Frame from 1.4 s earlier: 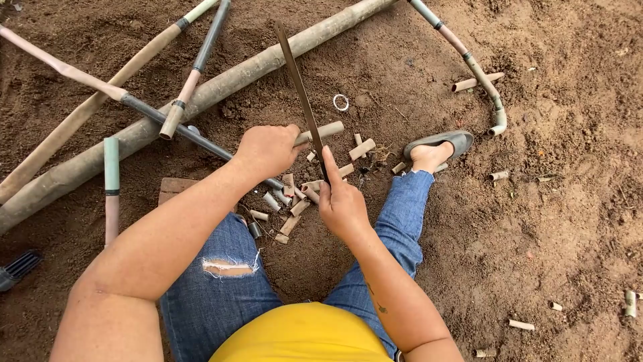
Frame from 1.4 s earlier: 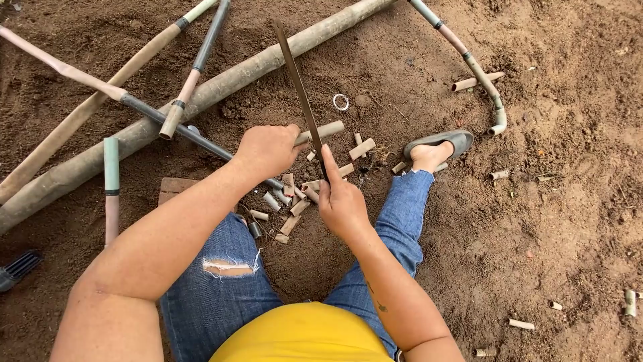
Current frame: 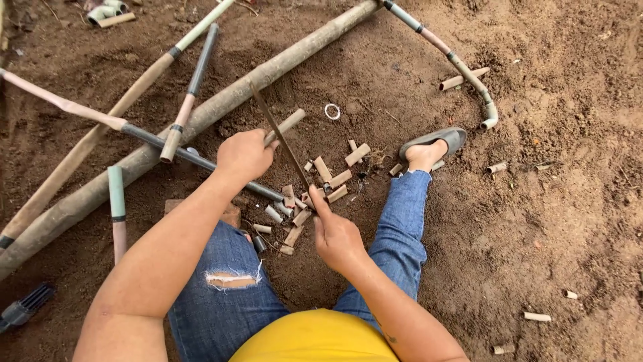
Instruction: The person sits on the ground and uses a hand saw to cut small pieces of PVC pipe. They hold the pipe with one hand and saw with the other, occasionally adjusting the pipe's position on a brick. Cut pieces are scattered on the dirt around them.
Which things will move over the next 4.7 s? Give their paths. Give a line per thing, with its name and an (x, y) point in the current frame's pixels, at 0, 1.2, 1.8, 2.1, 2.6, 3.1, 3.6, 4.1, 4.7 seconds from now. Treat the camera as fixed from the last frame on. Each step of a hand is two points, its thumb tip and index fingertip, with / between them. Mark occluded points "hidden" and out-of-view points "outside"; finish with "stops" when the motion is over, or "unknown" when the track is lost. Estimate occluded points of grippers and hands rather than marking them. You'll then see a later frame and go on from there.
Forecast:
hand saw blade with black taped handle: (284, 146) (279, 153) (278, 154) (281, 153) (282, 155) (287, 163) (289, 163) (285, 157) (284, 149)
short gray-beige PVC pipe: (278, 131) (263, 126) (258, 124) (260, 124) (263, 127) (261, 123) (271, 137) (269, 133) (281, 140)
left hand: (271, 145)/(262, 146) (256, 139)/(246, 151) (253, 135)/(247, 156) (253, 136)/(245, 152) (256, 138)/(246, 151) (254, 133)/(244, 150) (261, 151)/(252, 159) (261, 147)/(254, 157) (268, 154)/(261, 163)
right hand: (322, 219)/(314, 186) (317, 229)/(313, 193) (317, 231)/(313, 197) (319, 228)/(317, 194) (319, 232)/(317, 198) (325, 234)/(320, 199) (323, 229)/(318, 196) (320, 227)/(317, 192) (315, 209)/(311, 180)

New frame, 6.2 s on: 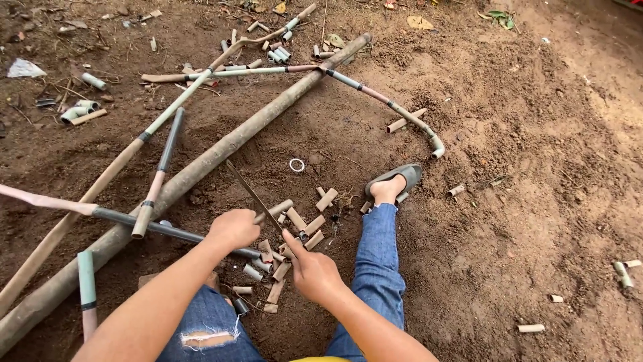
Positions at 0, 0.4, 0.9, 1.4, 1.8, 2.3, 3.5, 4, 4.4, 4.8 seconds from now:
short gray-beige PVC pipe: (267, 214) (271, 217) (260, 210) (253, 201) (247, 200) (243, 193) (243, 200) (237, 195) (244, 203) (250, 201)
left hand: (255, 229)/(251, 230) (257, 230)/(250, 234) (252, 220)/(242, 233) (250, 210)/(240, 227) (242, 212)/(233, 228) (238, 205)/(232, 221) (237, 210)/(228, 226) (231, 209)/(223, 223) (236, 216)/(227, 233) (234, 223)/(230, 225)
right hand: (298, 261)/(285, 231) (291, 254)/(279, 226) (289, 259)/(282, 230) (292, 263)/(284, 230) (292, 267)/(284, 235) (299, 271)/(290, 236) (298, 273)/(290, 240) (299, 275)/(291, 241) (298, 276)/(288, 244) (294, 265)/(282, 233)

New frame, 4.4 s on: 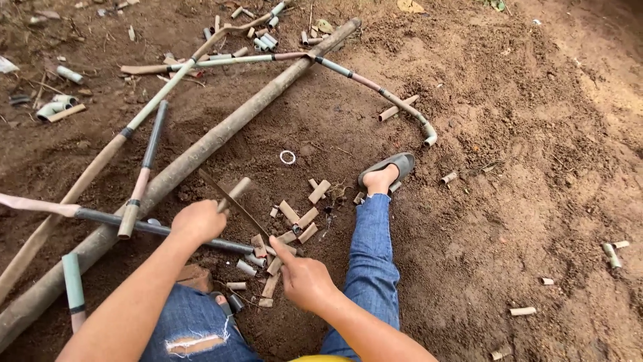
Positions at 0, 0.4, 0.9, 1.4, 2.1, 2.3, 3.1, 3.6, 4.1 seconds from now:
hand saw blade with black taped handle: (241, 209) (236, 200) (245, 197) (240, 193) (244, 193) (244, 198) (242, 201) stops
short gray-beige PVC pipe: (230, 198) (237, 195) (253, 203) (237, 191) (251, 199) (244, 197) (237, 196) (233, 193) (252, 213)
left hand: (223, 212)/(215, 229) (221, 219)/(218, 221) (237, 221)/(231, 222) (229, 208)/(221, 214) (238, 216)/(235, 219) (237, 213)/(229, 219) (234, 214)/(226, 219) (229, 206)/(225, 222) (244, 222)/(232, 238)
right hand: (289, 268)/(278, 236) (285, 257)/(270, 226) (282, 250)/(269, 221) (283, 246)/(270, 218) (280, 251)/(269, 219) (284, 255)/(272, 224) (288, 260)/(274, 231) (288, 262)/(279, 230) (282, 261)/(273, 231)

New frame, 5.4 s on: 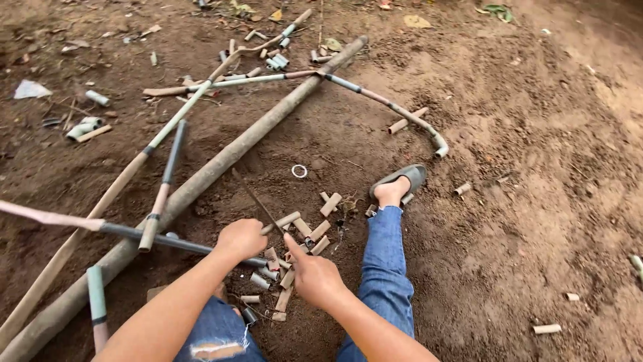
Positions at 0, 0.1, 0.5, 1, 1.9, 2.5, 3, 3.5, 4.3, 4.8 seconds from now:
hand saw blade with black taped handle: (263, 207) (264, 206) (268, 213) (276, 230) (279, 220) (315, 228) (368, 231) (455, 213) (382, 166) (255, 147)
short gray-beige PVC pipe: (274, 225) (275, 223) (271, 216) (261, 208) (272, 211) (276, 202) (315, 205) (311, 219) (259, 222) (184, 217)
left hand: (259, 241)/(255, 243) (258, 237)/(252, 240) (259, 228)/(254, 237) (246, 225)/(246, 236) (267, 227)/(256, 238) (274, 206)/(268, 211) (311, 208)/(304, 219) (307, 224)/(292, 239) (246, 241)/(253, 235) (190, 244)/(195, 235)
right hand: (299, 265)/(291, 234) (297, 268)/(290, 236) (304, 276)/(295, 242) (310, 289)/(301, 253) (315, 280)/(307, 242) (336, 293)/(337, 249) (382, 314)/(392, 269) (440, 300)/(478, 261) (383, 219)/(382, 192) (289, 210)/(279, 198)

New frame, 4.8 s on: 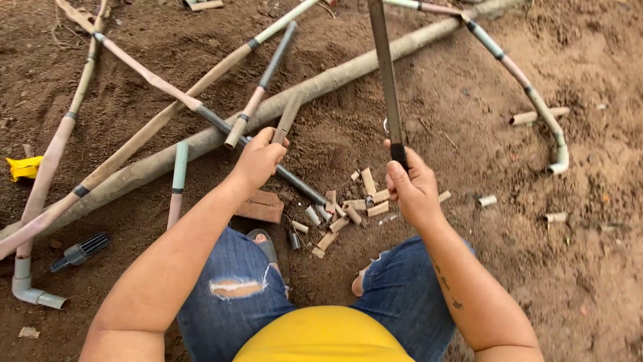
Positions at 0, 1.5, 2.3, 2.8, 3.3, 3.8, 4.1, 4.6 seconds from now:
hand saw blade with black taped handle: (388, 78) (434, 106) (430, 123) (419, 120) (426, 116) (461, 120) (423, 107) (352, 132)
short gray-beige PVC pipe: (284, 124) (377, 165) (359, 182) (342, 172) (346, 171) (369, 167) (362, 145) (344, 132)
left hand: (281, 152)/(287, 145) (372, 166)/(360, 183) (347, 181)/(348, 187) (321, 163)/(320, 177) (332, 157)/(321, 174) (354, 153)/(346, 174) (350, 131)/(345, 155) (326, 116)/(321, 142)
right hand: (392, 162)/(385, 145) (403, 158)/(400, 152) (381, 170)/(383, 173) (368, 169)/(370, 169) (371, 164)/(372, 166) (394, 157)/(394, 156) (393, 169)/(392, 158) (361, 194)/(341, 194)

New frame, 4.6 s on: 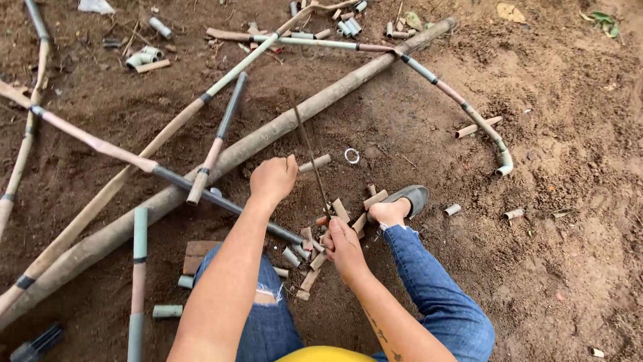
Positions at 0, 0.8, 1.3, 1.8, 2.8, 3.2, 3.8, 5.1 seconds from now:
hand saw blade with black taped handle: (313, 166) (302, 174) (297, 184) (311, 176) (313, 197) (316, 185) (318, 183) (310, 195)
short gray-beige PVC pipe: (306, 167) (304, 157) (293, 154) (321, 180) (317, 186) (323, 196) (326, 199) (313, 182)
left hand: (286, 157)/(288, 181) (283, 150)/(282, 175) (273, 151)/(270, 174) (300, 170)/(292, 184) (300, 178)/(292, 196) (306, 185)/(297, 198) (312, 187)/(303, 205) (294, 174)/(289, 191)
right hand: (335, 220)/(317, 224) (328, 226)/(312, 238) (328, 241)/(314, 259) (333, 227)/(320, 243) (327, 234)/(310, 246) (329, 234)/(312, 248) (330, 233)/(313, 245) (324, 242)/(311, 256)

